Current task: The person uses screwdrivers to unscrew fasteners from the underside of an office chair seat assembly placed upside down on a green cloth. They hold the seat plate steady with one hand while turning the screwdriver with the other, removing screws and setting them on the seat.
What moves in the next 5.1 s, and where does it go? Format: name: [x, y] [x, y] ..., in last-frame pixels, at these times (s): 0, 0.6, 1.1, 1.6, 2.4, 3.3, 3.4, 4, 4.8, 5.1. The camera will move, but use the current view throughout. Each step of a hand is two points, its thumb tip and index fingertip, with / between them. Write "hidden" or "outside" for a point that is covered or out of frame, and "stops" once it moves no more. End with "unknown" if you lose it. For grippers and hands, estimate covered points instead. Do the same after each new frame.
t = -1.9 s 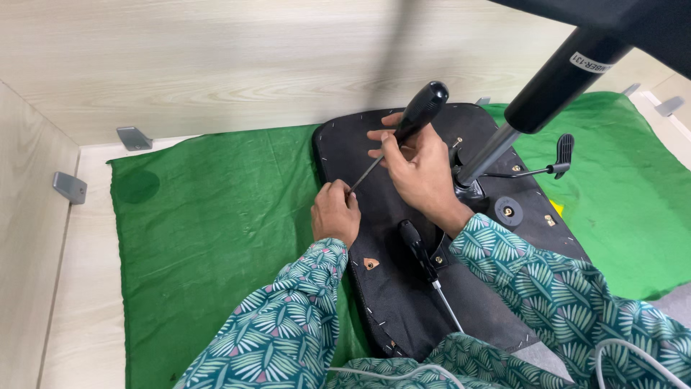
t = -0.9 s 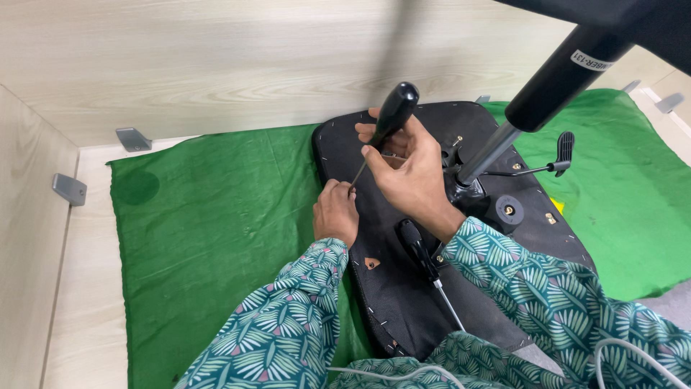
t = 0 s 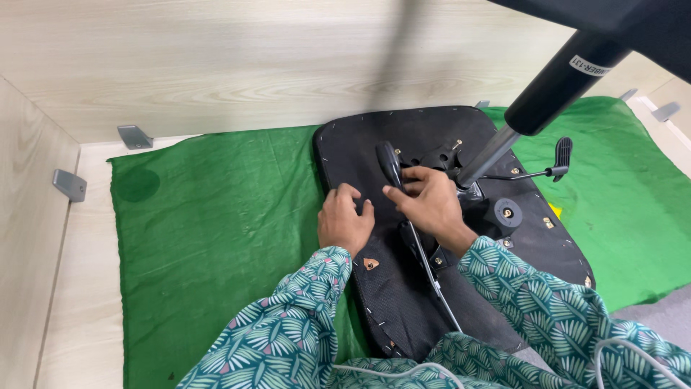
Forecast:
long black-handled screwdriver: [405, 205] [396, 236] stops
shorter black-handled screwdriver: [433, 278] [433, 278] [435, 273] [426, 238] [398, 159] [382, 167] [380, 167] [380, 163] [376, 164] [372, 165]
left hand: [367, 203]/[355, 198] [383, 204]/[363, 210] [388, 212]/[365, 216] [392, 216]/[370, 216] [357, 206]/[350, 195] [354, 196]/[350, 199] stops
right hand: [388, 191]/[400, 176] [383, 224]/[386, 199] [413, 242]/[402, 209] [409, 210]/[424, 178] [409, 141]/[438, 106] [389, 155]/[413, 116] [386, 156]/[409, 117] [386, 153]/[397, 121] [377, 158]/[381, 130] [362, 155]/[387, 148]

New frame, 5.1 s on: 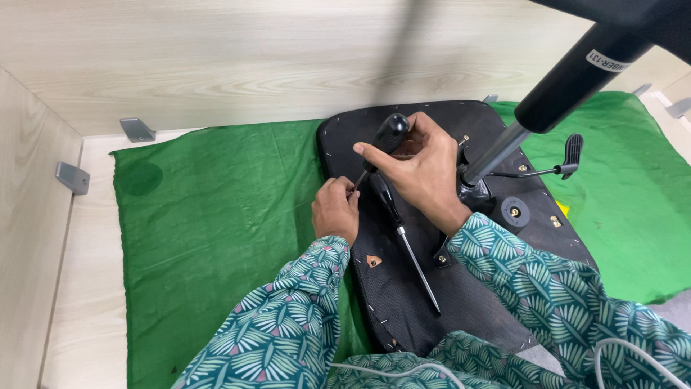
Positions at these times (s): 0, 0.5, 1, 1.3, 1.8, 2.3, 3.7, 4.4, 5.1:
shorter black-handled screwdriver: [375, 158] [382, 157] [380, 156] [383, 160] [403, 201] [384, 217] [391, 220] [400, 152] [382, 150]
left hand: [356, 192]/[352, 193] [357, 191]/[351, 193] [356, 192]/[351, 194] [357, 191]/[351, 192] [357, 190]/[346, 184] [359, 209]/[349, 187] [363, 208]/[350, 188] [357, 193]/[352, 186] [355, 190]/[351, 189]
right hand: [364, 147]/[390, 140] [381, 149]/[379, 124] [372, 145]/[382, 133] [380, 149]/[378, 126] [361, 170]/[365, 166] [351, 192]/[361, 191] [353, 195]/[360, 191] [386, 126]/[390, 108] [381, 126]/[392, 116]

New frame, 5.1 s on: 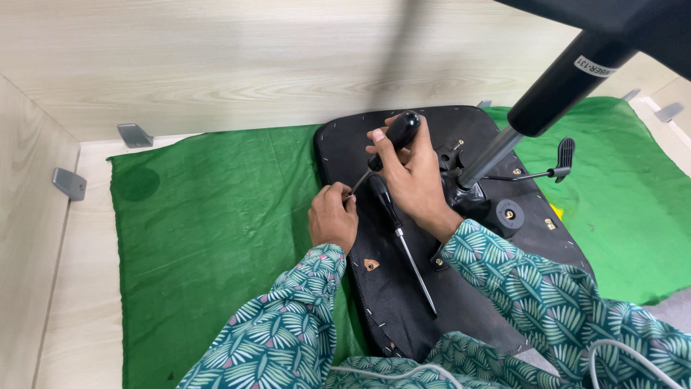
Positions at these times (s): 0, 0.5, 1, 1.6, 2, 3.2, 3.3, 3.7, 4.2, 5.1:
shorter black-handled screwdriver: [379, 158] [370, 159] [375, 157] [400, 164] [382, 212] [371, 155] [372, 154] [370, 157] [378, 161] [376, 206]
right hand: [378, 135]/[388, 125] [360, 156]/[374, 138] [365, 158]/[374, 136] [374, 145]/[383, 149] [362, 202]/[366, 200] [360, 154]/[369, 136] [361, 153]/[370, 136] [358, 161]/[371, 148] [370, 168]/[374, 144] [354, 200]/[359, 195]

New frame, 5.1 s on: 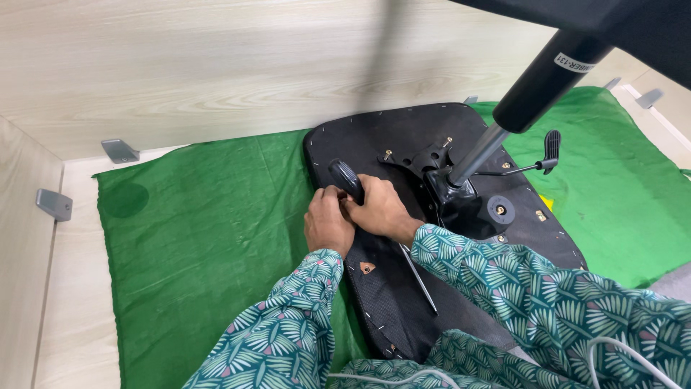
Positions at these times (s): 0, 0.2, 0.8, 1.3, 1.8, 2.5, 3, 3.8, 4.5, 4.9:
long black-handled screwdriver: [401, 244] [401, 244] [401, 244] [399, 237] [405, 215] [372, 160] [370, 151] [368, 154] [365, 158] [386, 164]
shorter black-handled screwdriver: [369, 206] [372, 204] [374, 231] [379, 227] stops
right hand: [347, 202]/[352, 196] [349, 198]/[357, 194] [364, 229]/[373, 202] [378, 214]/[381, 204] [387, 187]/[391, 174] [373, 135]/[404, 93] [376, 127]/[404, 98] [372, 137]/[391, 95] [367, 145]/[373, 117] [377, 151]/[385, 116]

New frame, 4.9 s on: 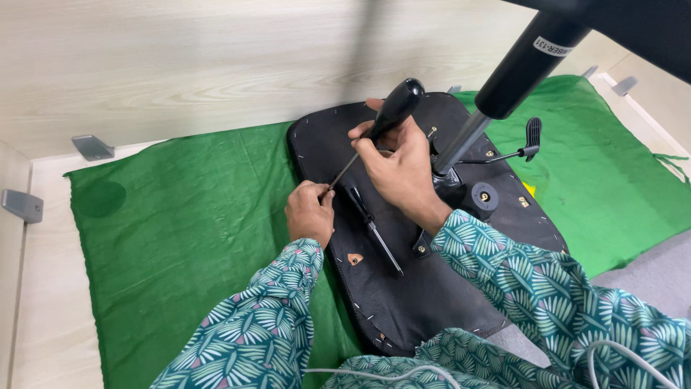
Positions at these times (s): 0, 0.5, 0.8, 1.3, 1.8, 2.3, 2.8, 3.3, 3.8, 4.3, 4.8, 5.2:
long black-handled screwdriver: [365, 142] [362, 135] [363, 130] [372, 208] [347, 190] [330, 174] [318, 191] [320, 196] [324, 191] [372, 159] [374, 212] [370, 226]
right hand: [362, 140]/[370, 105] [364, 136]/[378, 83] [363, 119]/[377, 69] [363, 185]/[377, 158] [362, 139]/[368, 129] [358, 118]/[379, 95] [348, 128]/[366, 97] [346, 131]/[351, 98] [336, 126]/[356, 108] [371, 102]/[375, 74] [345, 199]/[363, 174] [350, 212]/[366, 187]

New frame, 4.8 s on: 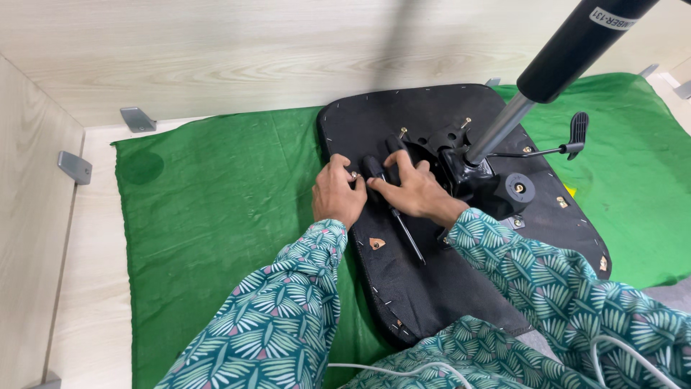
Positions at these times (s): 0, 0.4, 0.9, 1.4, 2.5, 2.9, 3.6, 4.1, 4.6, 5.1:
long black-handled screwdriver: [410, 182] [405, 196] stops
shorter black-handled screwdriver: [392, 205] [391, 203] [398, 204] [387, 168] [387, 131] [384, 135] [379, 133] [390, 138] [410, 115] [410, 179]
left hand: [361, 179]/[346, 165] [359, 182]/[354, 171] [358, 176]/[355, 175] [357, 176]/[354, 173] [356, 180]/[343, 160] [358, 176]/[352, 177] stops
right hand: [372, 184]/[391, 161] [376, 198]/[393, 175] [383, 196]/[399, 179] [380, 147]/[402, 151] [393, 122]/[406, 112] [387, 126]/[401, 115] [365, 131]/[373, 130] [381, 137]/[396, 102] [396, 108]/[413, 80] [399, 164]/[414, 148]

